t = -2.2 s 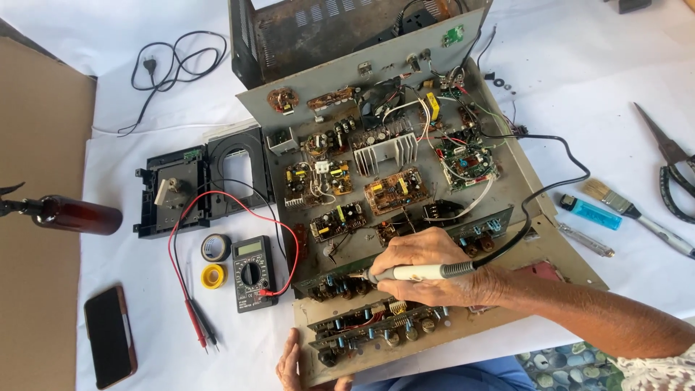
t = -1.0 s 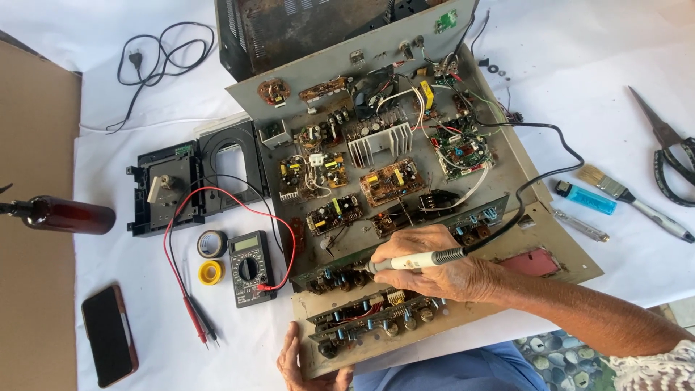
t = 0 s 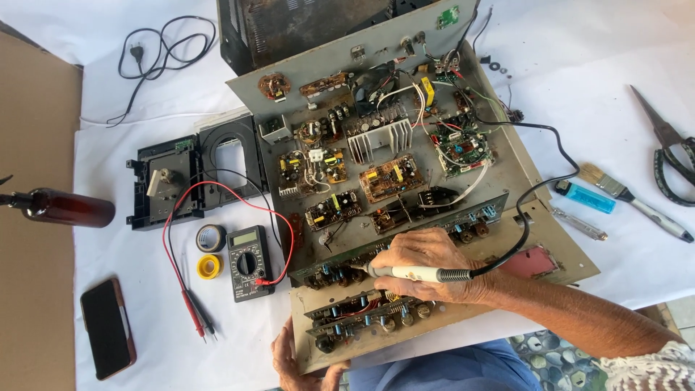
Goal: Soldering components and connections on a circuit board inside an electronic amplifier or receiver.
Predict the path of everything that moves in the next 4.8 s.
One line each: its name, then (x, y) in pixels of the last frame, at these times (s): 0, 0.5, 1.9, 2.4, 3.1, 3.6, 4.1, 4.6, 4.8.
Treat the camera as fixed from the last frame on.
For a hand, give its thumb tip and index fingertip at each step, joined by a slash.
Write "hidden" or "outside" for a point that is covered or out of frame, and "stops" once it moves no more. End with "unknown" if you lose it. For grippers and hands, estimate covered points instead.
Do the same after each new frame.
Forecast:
white and grey soldering iron: (416, 274) (406, 276) (372, 275) (389, 255) (413, 245) (396, 245) (388, 247) (389, 242) (386, 239)
right hand: (374, 280)/(375, 264) (369, 287)/(369, 268) (348, 278)/(362, 269) (356, 266)/(369, 260) (378, 263)/(381, 254) (367, 259)/(374, 251) (358, 260)/(370, 254) (363, 252)/(375, 250) (361, 253)/(373, 250)

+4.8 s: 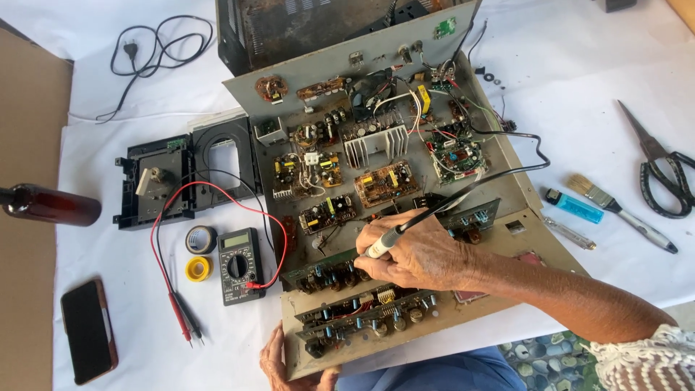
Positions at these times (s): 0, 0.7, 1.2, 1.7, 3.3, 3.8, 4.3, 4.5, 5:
white and grey soldering iron: (382, 244) (391, 246) (390, 245) (383, 245) (485, 258) (623, 265) (652, 241) (649, 240) (653, 223)
amplifier front panel with circuit boards: (431, 299) (433, 299) (431, 298) (432, 299) (431, 300) (429, 290) (427, 279) (428, 275) (425, 260)
right hand: (357, 257)/(370, 255) (361, 263)/(372, 255) (363, 258)/(376, 254) (362, 253)/(384, 255) (432, 266)/(435, 250) (564, 247)/(566, 226) (645, 230)/(626, 226) (642, 231)/(626, 227) (641, 212)/(615, 203)

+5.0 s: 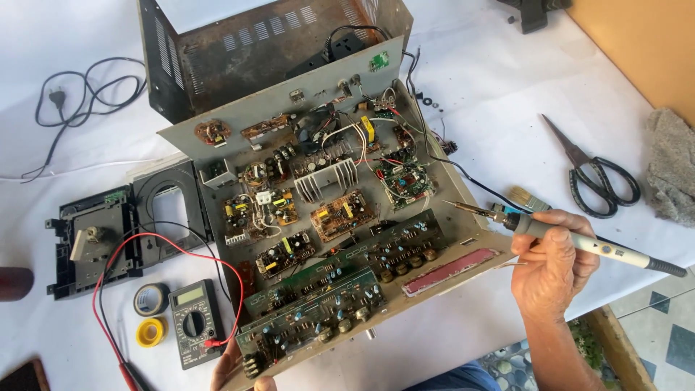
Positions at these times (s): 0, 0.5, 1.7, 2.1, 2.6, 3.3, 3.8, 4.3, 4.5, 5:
white and grey soldering iron: (573, 239) (564, 222) (438, 296) (437, 278) (409, 270) (408, 293) (409, 290) (415, 301) stops
left hand: (270, 370)/(232, 344) (257, 352)/(222, 344) (326, 360)/(299, 352) (336, 350)/(313, 341) (345, 338)/(318, 341) stops
right hand: (562, 231)/(541, 221) (543, 211)/(527, 204) (383, 300)/(386, 274) (384, 288)/(381, 277) (356, 297)/(358, 275) (354, 300)/(363, 282) (354, 299)/(364, 280) (356, 304)/(365, 286) stops

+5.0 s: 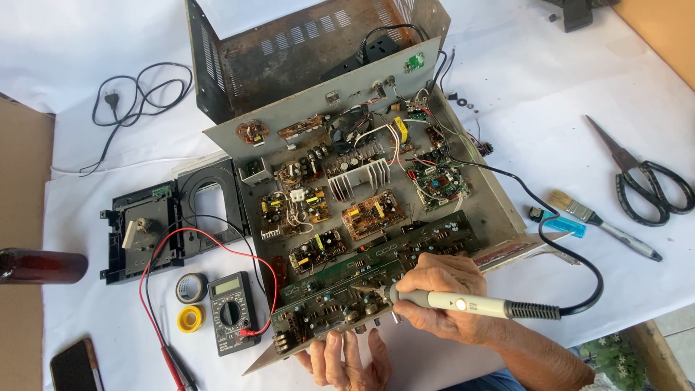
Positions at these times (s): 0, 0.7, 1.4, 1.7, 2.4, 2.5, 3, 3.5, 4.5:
white and grey soldering iron: (454, 302) (447, 301) (450, 298) (457, 293) (456, 291) (456, 290) (455, 281) stops
right hand: (395, 306)/(403, 286) (388, 302)/(400, 284) (392, 299)/(402, 281) (396, 295)/(406, 277) (394, 291)/(406, 274) (395, 290)/(406, 274) (395, 281)/(406, 271) stops

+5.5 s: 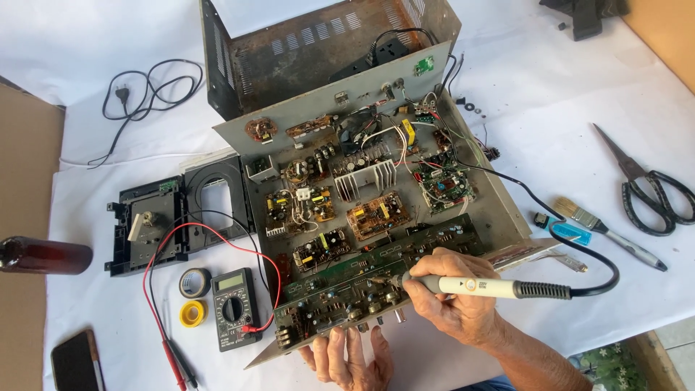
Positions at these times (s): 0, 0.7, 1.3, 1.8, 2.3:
white and grey soldering iron: (465, 286) (465, 285) (474, 293) (485, 300) (474, 302)
right hand: (406, 278)/(416, 273) (407, 278)/(416, 272) (412, 283)/(421, 278) (425, 282)/(430, 285) (415, 282)/(421, 284)

